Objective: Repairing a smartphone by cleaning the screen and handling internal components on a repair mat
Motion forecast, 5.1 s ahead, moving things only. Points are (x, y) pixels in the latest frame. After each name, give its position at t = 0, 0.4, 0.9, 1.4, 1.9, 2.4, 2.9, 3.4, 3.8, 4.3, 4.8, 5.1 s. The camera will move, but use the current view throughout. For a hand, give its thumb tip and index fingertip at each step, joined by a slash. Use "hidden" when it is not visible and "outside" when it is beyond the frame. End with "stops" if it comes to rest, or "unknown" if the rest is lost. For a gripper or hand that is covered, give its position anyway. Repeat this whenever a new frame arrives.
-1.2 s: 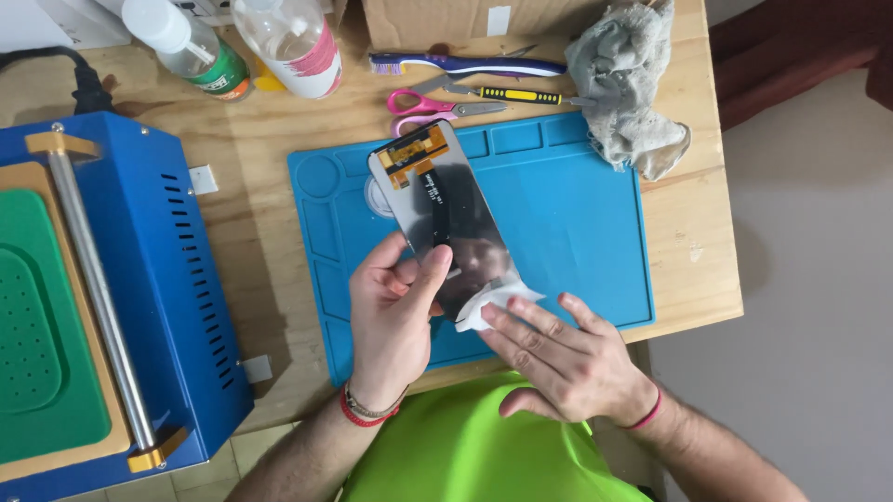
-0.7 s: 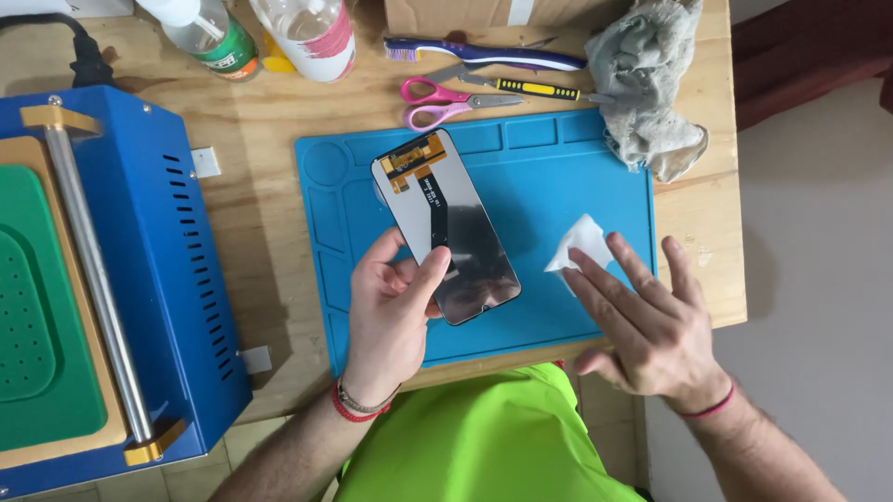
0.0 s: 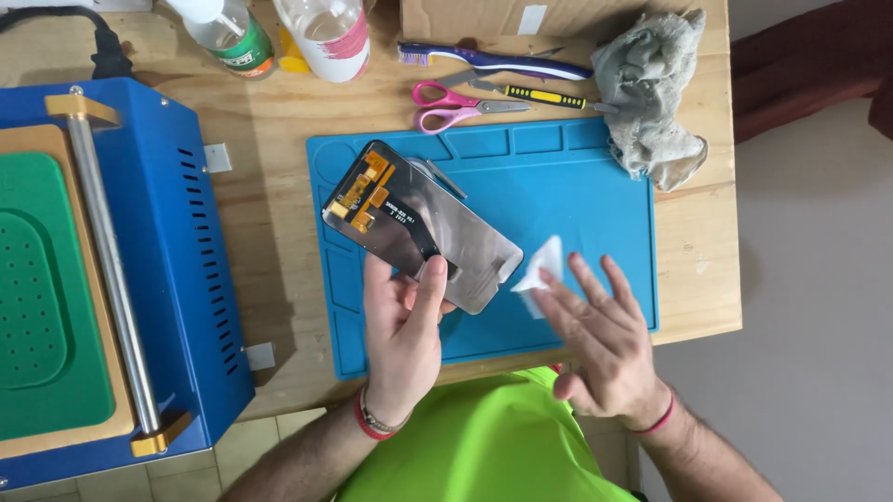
smartphone screen panel with flex cable: (423, 227) (500, 289) (492, 331) (514, 363) (444, 289) (472, 309) (490, 263) (393, 254) (409, 256) (436, 281) (450, 262) (436, 268)
small white cleaning wipe: (540, 272) (660, 260) (553, 313) (517, 306) (571, 318) (557, 260) (514, 332) (733, 275) hidden hidden hidden hidden
left hand: (437, 267)/(426, 236) (480, 321)/(479, 262) (489, 325)/(472, 301) (506, 338)/(501, 332) (426, 277)/(403, 263) (447, 275)/(439, 261) (412, 285)/(422, 231) (410, 273)/(388, 274) (429, 263)/(394, 210) (384, 256)/(525, 213) (391, 231)/(534, 189) (370, 235)/(512, 188)
right hand: (562, 396)/(533, 298) (675, 400)/(658, 283) (587, 468)/(551, 348) (595, 501)/(519, 341) (667, 354)/(604, 321) (618, 293)/(601, 250) (531, 301)/(537, 303) (720, 275)/(767, 279) (750, 228)/(746, 204) (701, 200)/(696, 175) (691, 227)/(688, 200) (725, 235)/(724, 207)

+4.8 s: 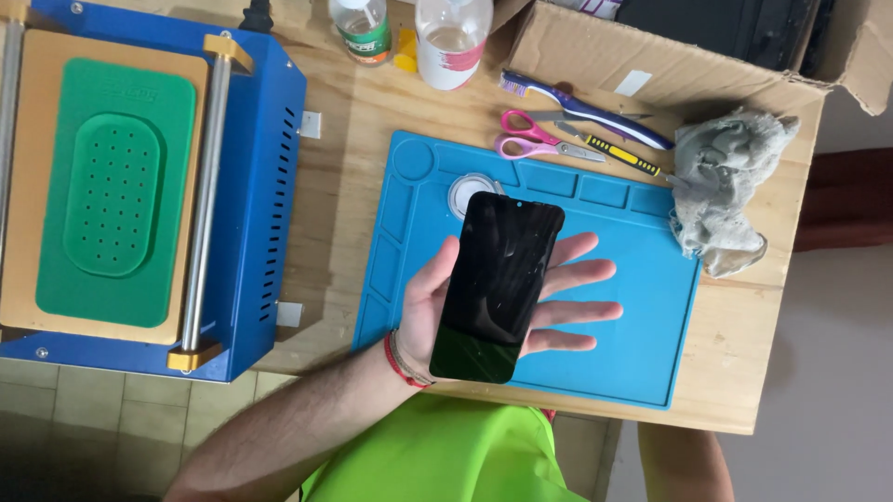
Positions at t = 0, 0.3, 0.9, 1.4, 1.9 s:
smartphone screen panel with flex cable: (495, 287) (481, 289) (471, 298) (467, 297) (471, 310)
left hand: (454, 244)/(591, 243) (435, 241)/(571, 237) (434, 259)/(517, 229) (435, 252)/(516, 263) (436, 271)/(502, 277)
right hand: (718, 321)/(722, 294) (750, 340)/(755, 312) (556, 464)/(571, 376) (476, 476)/(459, 383) (460, 424)/(457, 379)

